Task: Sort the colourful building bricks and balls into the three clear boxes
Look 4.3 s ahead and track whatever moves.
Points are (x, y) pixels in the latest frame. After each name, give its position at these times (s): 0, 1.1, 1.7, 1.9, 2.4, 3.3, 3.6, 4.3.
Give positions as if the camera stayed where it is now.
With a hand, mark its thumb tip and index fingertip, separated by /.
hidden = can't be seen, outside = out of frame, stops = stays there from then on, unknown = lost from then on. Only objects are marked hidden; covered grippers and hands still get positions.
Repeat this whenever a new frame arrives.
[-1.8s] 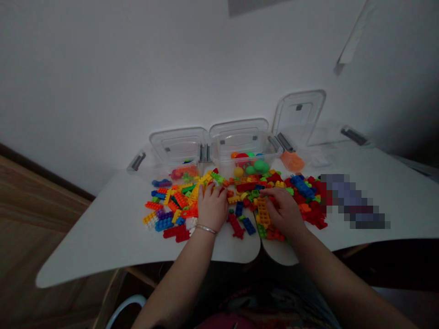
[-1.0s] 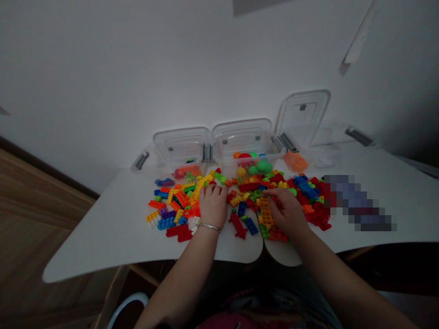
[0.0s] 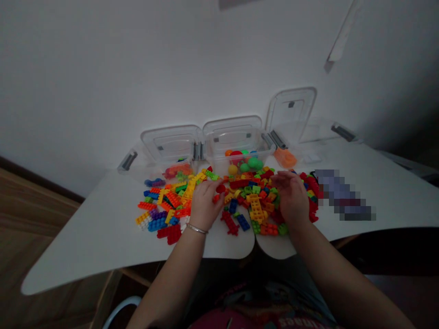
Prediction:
long yellow wheel-base brick: (256, 208) (257, 210) (256, 197) (245, 191) (251, 185) (240, 197) (233, 194) (157, 147)
left hand: (221, 192)/(222, 180) (225, 196)/(227, 187) (227, 199)/(231, 191) (223, 197)/(227, 184) (218, 199)/(221, 186) (236, 206)/(236, 188) (227, 202)/(223, 188) (159, 151)/(147, 146)
right hand: (289, 178)/(279, 175) (252, 217)/(247, 198) (255, 203)/(250, 195) (254, 197)/(249, 189) (264, 185)/(259, 178) (252, 188)/(247, 187) (255, 190)/(250, 185) (297, 183)/(295, 175)

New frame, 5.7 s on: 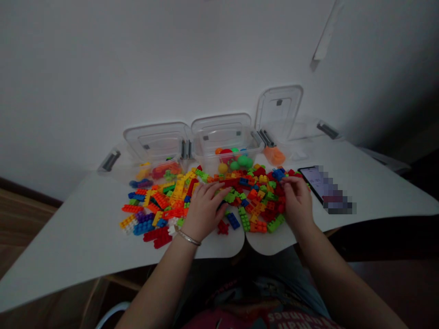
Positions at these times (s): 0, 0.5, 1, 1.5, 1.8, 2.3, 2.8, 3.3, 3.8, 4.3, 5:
long blue wheel-base brick: (280, 176) (284, 177) (282, 178) (285, 168) (255, 182) (225, 194) (203, 181) (141, 135) (163, 156) (167, 160) (167, 160)
left hand: (225, 203)/(231, 189) (223, 202)/(227, 198) (220, 199)/(221, 197) (217, 200)/(220, 194) (223, 202)/(222, 191) (226, 208)/(223, 193) (204, 192)/(198, 181) (148, 145)/(141, 142) (163, 153)/(158, 156) (160, 150)/(159, 150) (220, 203)/(226, 194)

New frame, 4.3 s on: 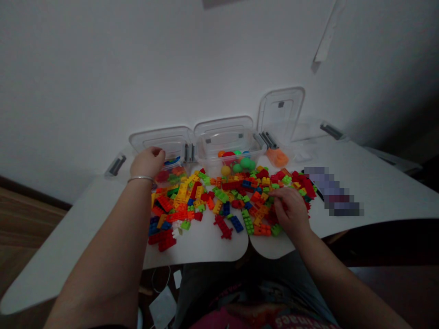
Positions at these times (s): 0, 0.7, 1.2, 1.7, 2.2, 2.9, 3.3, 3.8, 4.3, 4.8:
small yellow toy piece: hidden hidden hidden hidden hidden hidden hidden (225, 198) (225, 195) (150, 148)
left hand: (165, 154)/(164, 154) (223, 206)/(229, 197) (216, 202)/(217, 197) (231, 209)/(230, 202) (230, 199)/(229, 195) (227, 199)/(229, 196) (225, 197)/(229, 197) (228, 202)/(228, 196) (227, 198)/(232, 190) (157, 149)/(152, 143)

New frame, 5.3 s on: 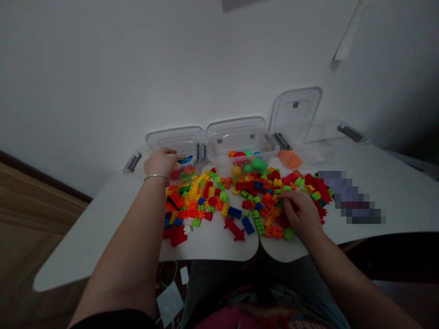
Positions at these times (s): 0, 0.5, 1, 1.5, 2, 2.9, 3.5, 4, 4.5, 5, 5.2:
small green toy piece: hidden hidden hidden hidden (232, 199) (161, 152) (173, 165) (184, 176) stops
left hand: (176, 158)/(175, 155) (206, 168)/(207, 163) (248, 211)/(248, 209) (251, 215)/(250, 213) (240, 197)/(241, 197) (165, 154)/(162, 150) (170, 159)/(166, 156) (227, 185)/(228, 181) (238, 198)/(235, 194) stops

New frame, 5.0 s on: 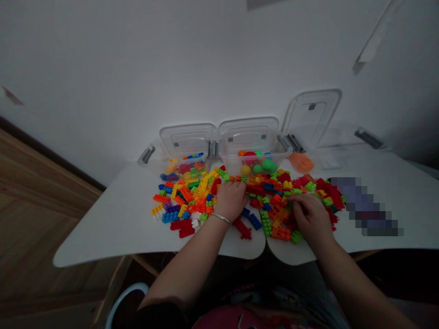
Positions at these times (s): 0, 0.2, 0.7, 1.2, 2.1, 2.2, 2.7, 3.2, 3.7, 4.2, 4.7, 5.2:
round yellow toy wheel: hidden hidden hidden (247, 181) (190, 141) (175, 136) (185, 151) (183, 162) (181, 175) stops
left hand: (246, 197)/(244, 192) (247, 195)/(245, 193) (249, 197)/(246, 192) (250, 196)/(250, 190) (194, 147)/(185, 141) (180, 141)/(170, 137) (188, 153)/(182, 152) (181, 151)/(179, 145) (238, 205)/(240, 189) (231, 199)/(237, 192) (195, 196)/(192, 189) (192, 189)/(194, 183)

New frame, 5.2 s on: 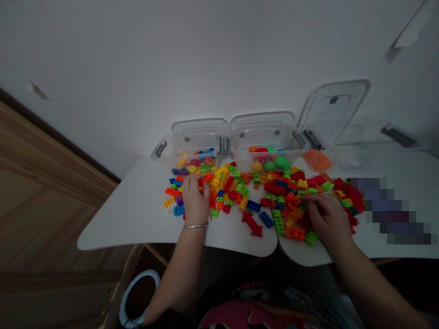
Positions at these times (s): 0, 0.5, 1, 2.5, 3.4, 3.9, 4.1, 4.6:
left hand: (203, 183)/(205, 177) (207, 186)/(209, 182) (204, 194)/(203, 195) (201, 202)/(203, 195) (244, 195)/(245, 187) (234, 193)/(232, 192) (206, 195)/(202, 194) (209, 197)/(203, 196)

